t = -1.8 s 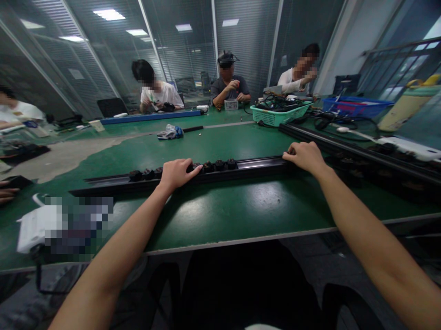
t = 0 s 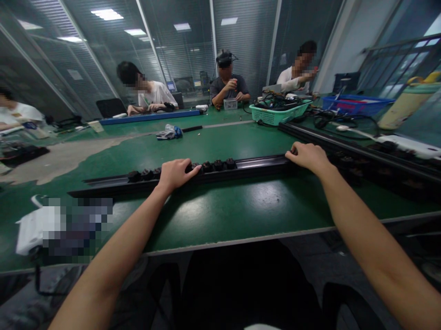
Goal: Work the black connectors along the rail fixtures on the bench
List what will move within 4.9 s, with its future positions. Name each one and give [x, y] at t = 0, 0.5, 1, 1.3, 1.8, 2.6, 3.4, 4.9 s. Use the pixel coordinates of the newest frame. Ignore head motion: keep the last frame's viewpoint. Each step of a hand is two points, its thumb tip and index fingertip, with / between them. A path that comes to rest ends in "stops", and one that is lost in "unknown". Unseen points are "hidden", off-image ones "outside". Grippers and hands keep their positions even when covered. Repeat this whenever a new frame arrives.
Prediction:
black connector: [294, 151] [296, 153] [300, 151] [302, 151] [309, 149] [314, 148] hidden hidden
right hand: [286, 153]/[293, 155] [286, 154]/[294, 155] [291, 154]/[299, 154] [293, 153]/[301, 153] [300, 152]/[308, 152] [305, 151]/[314, 150] [330, 139]/[341, 138] [260, 156]/[255, 149]

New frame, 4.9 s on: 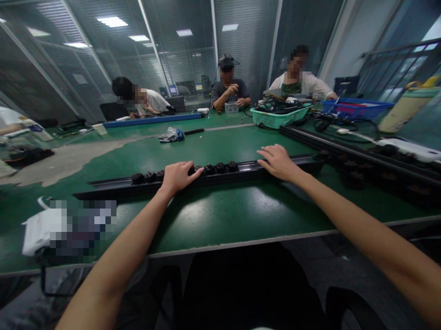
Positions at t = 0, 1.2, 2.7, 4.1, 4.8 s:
black connector: [233, 167] [235, 166] [242, 164] [247, 163] [247, 162]
right hand: [262, 159]/[257, 152] [229, 167]/[231, 166] [238, 165]/[240, 165] [243, 164]/[246, 163] [242, 164]/[245, 164]

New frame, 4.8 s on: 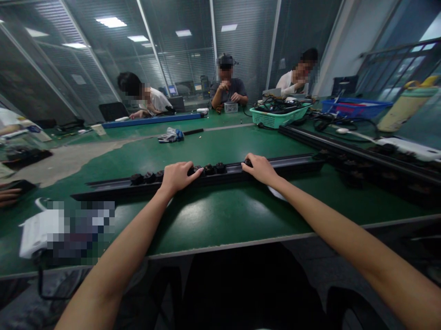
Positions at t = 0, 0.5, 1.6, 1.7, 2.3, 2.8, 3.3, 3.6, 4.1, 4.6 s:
black connector: [247, 162] [248, 163] [250, 162] [251, 162] [253, 162] [253, 162] [254, 162] [254, 161] stops
right hand: [242, 164]/[245, 164] [243, 164]/[245, 164] [245, 164]/[247, 163] [246, 164]/[247, 163] [248, 164]/[248, 163] [249, 164]/[249, 163] stops

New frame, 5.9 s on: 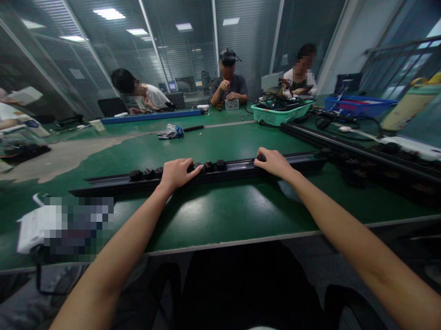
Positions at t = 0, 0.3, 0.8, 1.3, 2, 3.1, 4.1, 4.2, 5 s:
black connector: [261, 158] [262, 158] [265, 157] [268, 157] [267, 157] [271, 156] [274, 156] [274, 156] [278, 155]
right hand: [255, 161]/[257, 159] [256, 160]/[258, 159] [259, 161]/[260, 159] [262, 160]/[264, 158] [261, 160]/[262, 158] [264, 160]/[266, 159] [266, 160]/[268, 159] [266, 160]/[269, 158] [271, 159]/[273, 158]

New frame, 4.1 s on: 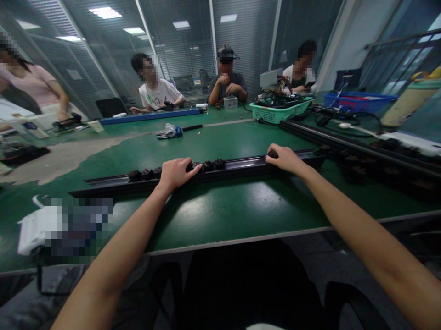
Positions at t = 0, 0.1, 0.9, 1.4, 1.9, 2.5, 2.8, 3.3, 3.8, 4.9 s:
black connector: [273, 154] [273, 154] [277, 153] [277, 153] [279, 152] [280, 153] [281, 152] [283, 152] [284, 152] [289, 151]
right hand: [266, 158]/[267, 157] [266, 158]/[268, 157] [270, 157]/[272, 156] [270, 157]/[272, 156] [271, 157]/[274, 156] [273, 157]/[275, 156] [274, 157]/[276, 155] [276, 157]/[278, 155] [277, 157]/[279, 155] [281, 157]/[283, 155]

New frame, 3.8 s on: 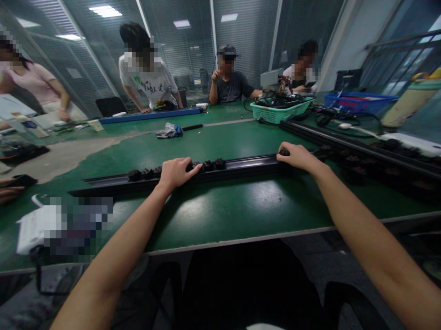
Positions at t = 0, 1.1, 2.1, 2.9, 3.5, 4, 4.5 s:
black connector: [285, 152] [289, 151] [292, 150] [291, 152] [293, 152] [295, 152] [298, 151]
right hand: [277, 157]/[279, 155] [281, 157]/[283, 155] [284, 156]/[286, 154] [284, 156]/[286, 154] [284, 155]/[285, 154] [287, 155]/[287, 154] [289, 154]/[290, 154]

